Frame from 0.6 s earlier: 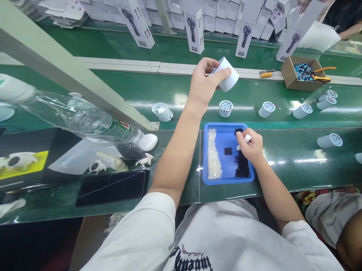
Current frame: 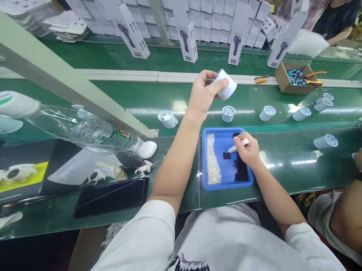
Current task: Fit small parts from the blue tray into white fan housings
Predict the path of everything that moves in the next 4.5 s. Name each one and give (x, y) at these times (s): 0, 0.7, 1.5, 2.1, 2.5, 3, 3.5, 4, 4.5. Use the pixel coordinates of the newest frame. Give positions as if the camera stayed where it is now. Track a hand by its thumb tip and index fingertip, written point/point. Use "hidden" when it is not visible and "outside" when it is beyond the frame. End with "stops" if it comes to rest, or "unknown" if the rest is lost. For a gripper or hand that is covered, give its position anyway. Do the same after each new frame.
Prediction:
white pen-shaped tool: (238, 146) (239, 144) (235, 146) (251, 127) (250, 127) (242, 132) (247, 126) (233, 126) (227, 124)
white fan housing: (225, 85) (228, 97) (228, 93) (234, 103) (238, 106) (245, 112) (241, 99) (217, 106) (196, 113)
white fan housing: (167, 119) (167, 119) (167, 119) (167, 119) (167, 119) (167, 119) (167, 119) (167, 119) (201, 95)
left hand: (226, 80)/(221, 80) (224, 88)/(221, 94) (223, 77)/(223, 87) (232, 94)/(230, 99) (237, 99)/(233, 103) (239, 94)/(230, 110) (251, 98)/(235, 97) (199, 121)/(204, 111) (218, 106)/(216, 90)
right hand: (233, 136)/(238, 145) (235, 135)/(239, 143) (228, 141)/(234, 146) (251, 129)/(248, 124) (250, 130)/(247, 123) (239, 135)/(232, 135) (243, 131)/(241, 124) (226, 123)/(232, 125) (222, 120)/(226, 122)

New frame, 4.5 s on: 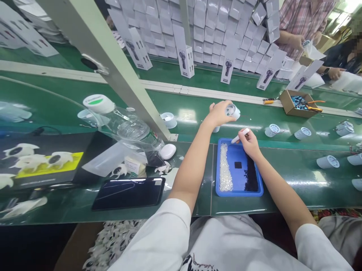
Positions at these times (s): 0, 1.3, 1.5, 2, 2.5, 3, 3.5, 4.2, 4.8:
white pen-shaped tool: (240, 136) (241, 138) (241, 137) (240, 139) (235, 140) stops
white fan housing: (232, 112) (222, 92) (222, 90) (228, 94) (227, 94) (228, 93) (231, 94) (233, 95) (233, 97)
left hand: (233, 120)/(232, 107) (231, 99)/(224, 83) (232, 99)/(226, 82) (235, 102)/(230, 86) (236, 102)/(231, 85) (237, 101)/(232, 86) (238, 103)/(233, 88) (237, 104)/(234, 89) (238, 105)/(235, 90)
right hand: (237, 132)/(239, 134) (235, 135)/(240, 140) (236, 135)/(239, 138) (233, 137)/(237, 140) (231, 140)/(232, 140) (231, 141)/(232, 141) (230, 141)/(231, 141) (232, 139)/(232, 138) (232, 138)/(233, 137)

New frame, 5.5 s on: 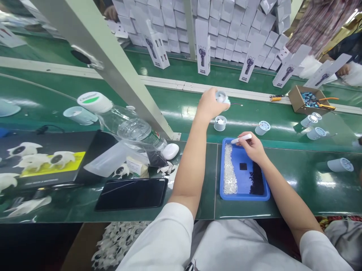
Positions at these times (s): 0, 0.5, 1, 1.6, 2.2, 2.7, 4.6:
white pen-shaped tool: (242, 139) (242, 140) (248, 149) (256, 155) (262, 154) (254, 158) (265, 146)
white fan housing: (222, 99) (191, 113) (207, 118) stops
white fan housing: (220, 123) (220, 123) (231, 122) (240, 115) (237, 114) (250, 113) (278, 130)
left hand: (226, 107)/(221, 96) (213, 113)/(207, 106) (230, 129)/(232, 119) (235, 120)/(239, 108) (236, 119)/(239, 107) (245, 110)/(242, 102) (270, 119)/(262, 128)
right hand: (238, 139)/(239, 138) (240, 139)/(240, 138) (242, 148)/(247, 150) (249, 151)/(254, 156) (257, 148)/(262, 154) (248, 156)/(253, 160) (267, 149)/(255, 146)

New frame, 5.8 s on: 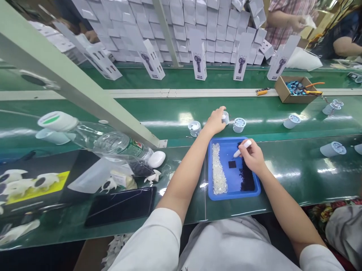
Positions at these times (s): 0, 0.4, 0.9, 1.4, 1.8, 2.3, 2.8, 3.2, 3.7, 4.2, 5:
white pen-shaped tool: (243, 148) (242, 148) (242, 148) (251, 143) (250, 143) (252, 142) (241, 151) (258, 138) (261, 138) (251, 137) (252, 138)
white fan housing: (225, 117) (223, 113) (219, 101) (212, 96) (214, 97) (217, 100) (229, 108) (245, 115) (245, 117) (240, 117) (238, 105)
left hand: (223, 125)/(227, 113) (222, 114)/(219, 113) (217, 97)/(212, 100) (208, 85)/(204, 91) (210, 85)/(208, 90) (215, 83)/(214, 91) (233, 102)/(227, 104) (243, 112)/(239, 114) (248, 112)/(241, 115) (250, 106)/(239, 120) (245, 112)/(230, 106)
right hand: (236, 145)/(241, 149) (235, 146)/(240, 149) (235, 147)/(239, 150) (246, 140)/(249, 145) (246, 140)/(248, 144) (247, 138)/(251, 143) (239, 150)/(240, 150) (259, 138)/(257, 135) (262, 137)/(259, 134) (250, 141)/(243, 141) (251, 141)/(246, 139)

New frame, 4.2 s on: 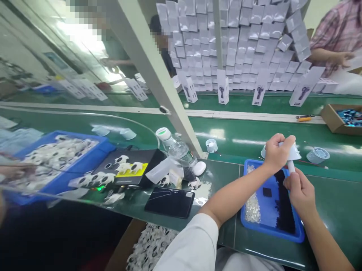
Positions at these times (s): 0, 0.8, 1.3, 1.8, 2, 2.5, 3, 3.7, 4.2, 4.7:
white pen-shaped tool: (291, 168) (291, 169) (302, 166) (296, 170) (289, 172) (278, 174) (278, 176) (287, 173) (285, 176) (278, 183)
white fan housing: (292, 151) (286, 137) (271, 152) stops
white fan housing: (265, 152) (265, 152) (265, 152) (263, 131) (249, 120) (248, 116) (247, 116) (249, 118) (250, 120) (263, 131)
left hand: (293, 136)/(279, 148) (286, 141)/(269, 133) (269, 159)/(271, 152) (263, 129)/(257, 132) (248, 114)/(243, 120) (240, 106)/(240, 114) (240, 106)/(238, 114) (243, 107)/(239, 115) (245, 109)/(242, 114) (265, 121)/(258, 125)
right hand: (291, 172)/(281, 169) (291, 172)/(284, 168) (300, 169)/(292, 165) (294, 169)/(298, 172) (288, 169)/(288, 171) (275, 172)/(274, 173) (274, 171)/(276, 176) (284, 168)/(285, 175) (279, 172)/(280, 177) (276, 181)/(275, 181)

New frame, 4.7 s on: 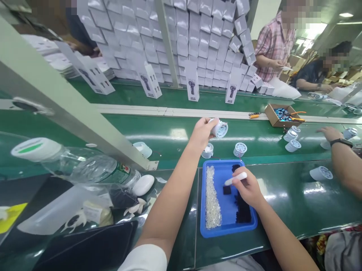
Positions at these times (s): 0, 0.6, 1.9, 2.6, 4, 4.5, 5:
white pen-shaped tool: (236, 179) (253, 162) (250, 169) (251, 161) (229, 174) (229, 173) (231, 172)
white fan housing: (219, 129) (236, 143) (250, 156) (229, 132) (223, 150) stops
white fan housing: (208, 151) (208, 151) (208, 151) (208, 151) (214, 116) (209, 113) (210, 116)
left hand: (220, 118)/(213, 122) (240, 136)/(231, 139) (251, 136)/(240, 152) (244, 134)/(230, 125) (207, 105)/(208, 113) (205, 102)/(203, 111) (208, 105)/(203, 112)
right hand: (233, 178)/(233, 178) (256, 166)/(252, 160) (249, 169)/(248, 181) (246, 165)/(244, 163) (228, 176)/(227, 172) (228, 173)/(227, 171) (230, 172)/(230, 170)

